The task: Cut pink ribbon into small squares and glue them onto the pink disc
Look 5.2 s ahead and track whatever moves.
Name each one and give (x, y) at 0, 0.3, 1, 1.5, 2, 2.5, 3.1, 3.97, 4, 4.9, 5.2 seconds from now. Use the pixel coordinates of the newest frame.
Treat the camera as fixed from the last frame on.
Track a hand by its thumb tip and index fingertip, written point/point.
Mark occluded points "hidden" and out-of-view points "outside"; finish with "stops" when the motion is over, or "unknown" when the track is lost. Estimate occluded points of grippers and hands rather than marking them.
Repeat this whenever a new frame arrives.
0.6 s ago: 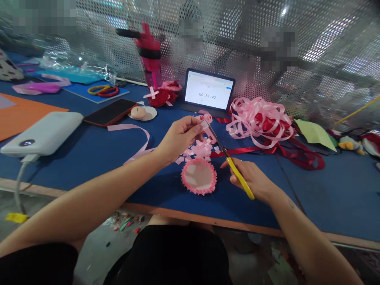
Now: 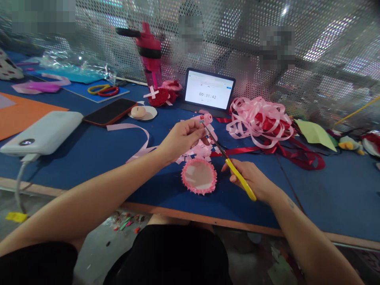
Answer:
yellow-handled scissors: (230, 164) (230, 164) (230, 162) (235, 157) (237, 157) (231, 161) (230, 163) (230, 164) (230, 164) (238, 154) (233, 159)
left hand: (206, 131)/(205, 136) (206, 131)/(205, 136) (205, 129)/(203, 133) (222, 166)/(220, 169) (221, 168)/(219, 173) (204, 129)/(202, 136) (204, 127)/(203, 132) (206, 133)/(205, 138) (206, 133)/(205, 138) (217, 152)/(213, 156) (224, 171)/(218, 175)
right hand: (224, 173)/(228, 176) (223, 174)/(228, 175) (225, 172)/(228, 173) (222, 169)/(225, 171) (224, 169)/(227, 171) (231, 177)/(225, 174) (230, 179)/(223, 173) (223, 174)/(229, 178) (223, 174)/(230, 178) (227, 164)/(227, 168) (221, 171)/(225, 172)

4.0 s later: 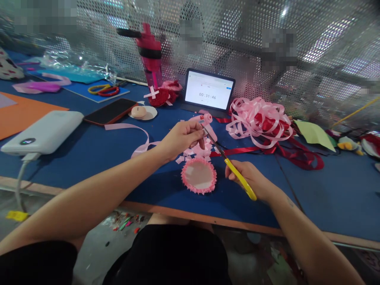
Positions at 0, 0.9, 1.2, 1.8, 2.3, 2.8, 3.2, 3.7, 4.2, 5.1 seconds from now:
yellow-handled scissors: (230, 164) (238, 154) (232, 159) (234, 159) (230, 163) (230, 163) (230, 163) (229, 163) (234, 159) (230, 163)
long pink ribbon strip: (143, 147) (140, 152) (145, 154) (146, 147) (142, 147) (146, 146) (147, 147) (147, 147) (147, 147) (150, 142)
left hand: (205, 133)/(204, 138) (216, 152)/(212, 156) (223, 171)/(218, 174) (203, 127)/(201, 133) (201, 125)/(199, 131) (204, 127)/(203, 133) (205, 129)/(205, 135) (205, 129)/(205, 134) (203, 123)/(202, 129) (207, 129)/(205, 134)
right hand: (222, 173)/(229, 178) (227, 164)/(227, 167) (220, 171)/(224, 172) (233, 176)/(224, 170) (229, 179)/(223, 174) (229, 178)/(226, 176) (224, 175)/(222, 176) (223, 173)/(227, 177) (232, 170)/(223, 171) (230, 176)/(222, 174)

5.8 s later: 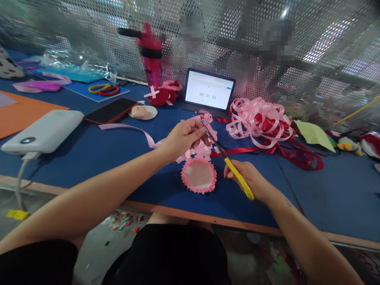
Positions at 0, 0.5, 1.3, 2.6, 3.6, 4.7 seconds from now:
long pink ribbon strip: (151, 142) (151, 138) (152, 134) stops
right hand: (222, 173)/(225, 177) (230, 167)/(225, 173) (225, 173)/(225, 175) (229, 167)/(224, 171) (225, 175)/(223, 173) (222, 172)/(226, 177)

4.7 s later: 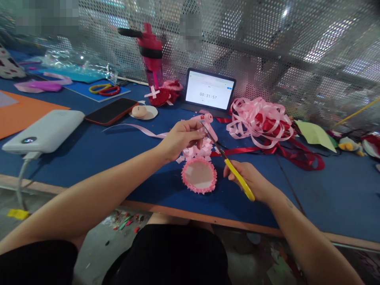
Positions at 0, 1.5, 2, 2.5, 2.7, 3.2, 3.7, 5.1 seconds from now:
left hand: (206, 134)/(203, 137) (203, 125)/(201, 130) (206, 130)/(204, 137) (207, 131)/(205, 139) (206, 131)/(205, 138) (198, 133)/(204, 128) (205, 128)/(199, 130) (207, 131)/(203, 136)
right hand: (222, 172)/(227, 177) (224, 171)/(228, 173) (224, 173)/(227, 175) (223, 172)/(228, 178) (222, 173)/(228, 177) (229, 166)/(227, 172) (231, 171)/(223, 172) (222, 173)/(226, 177)

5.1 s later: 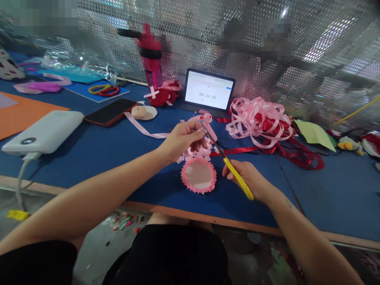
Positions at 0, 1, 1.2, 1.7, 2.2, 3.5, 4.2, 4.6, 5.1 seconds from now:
yellow-handled scissors: (228, 163) (231, 160) (229, 162) (228, 163) (229, 164) (234, 156) (237, 155) (229, 163) (229, 163)
long pink ribbon strip: (154, 135) (155, 137) (154, 137) (155, 137) (155, 137) (169, 140) (158, 137) stops
left hand: (207, 131)/(202, 136) (201, 125)/(199, 131) (201, 123)/(199, 129) (206, 130)/(202, 135) (206, 130)/(203, 136) (218, 170)/(217, 168) (203, 127)/(200, 133) (203, 128)/(201, 133) (204, 131)/(201, 136)
right hand: (222, 173)/(225, 177) (225, 172)/(222, 169) (224, 173)/(224, 172) (223, 173)/(230, 177) (222, 173)/(229, 177) (220, 169)/(224, 168) (233, 172)/(224, 168) (227, 177)/(221, 173) (221, 175)/(224, 177)

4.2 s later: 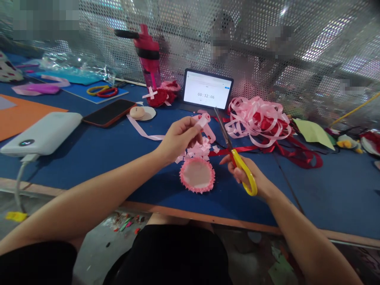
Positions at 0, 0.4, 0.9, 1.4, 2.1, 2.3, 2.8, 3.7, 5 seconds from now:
yellow-handled scissors: (235, 154) (227, 163) (227, 163) (228, 161) (227, 163) (227, 163) (227, 164) (229, 160) (228, 163)
left hand: (201, 127)/(198, 133) (201, 128)/(199, 133) (202, 131)/(200, 136) (203, 127)/(201, 133) (200, 125)/(199, 129) (203, 128)/(201, 133) (203, 130)/(201, 135) (196, 128)/(200, 125) (204, 132)/(202, 136)
right hand: (231, 171)/(223, 167) (225, 177)/(220, 172) (219, 175)/(223, 176) (220, 172)/(221, 175) (221, 176)/(220, 171) (221, 175)/(222, 172) (219, 174)/(224, 177) (223, 170)/(221, 170) (221, 171)/(225, 176)

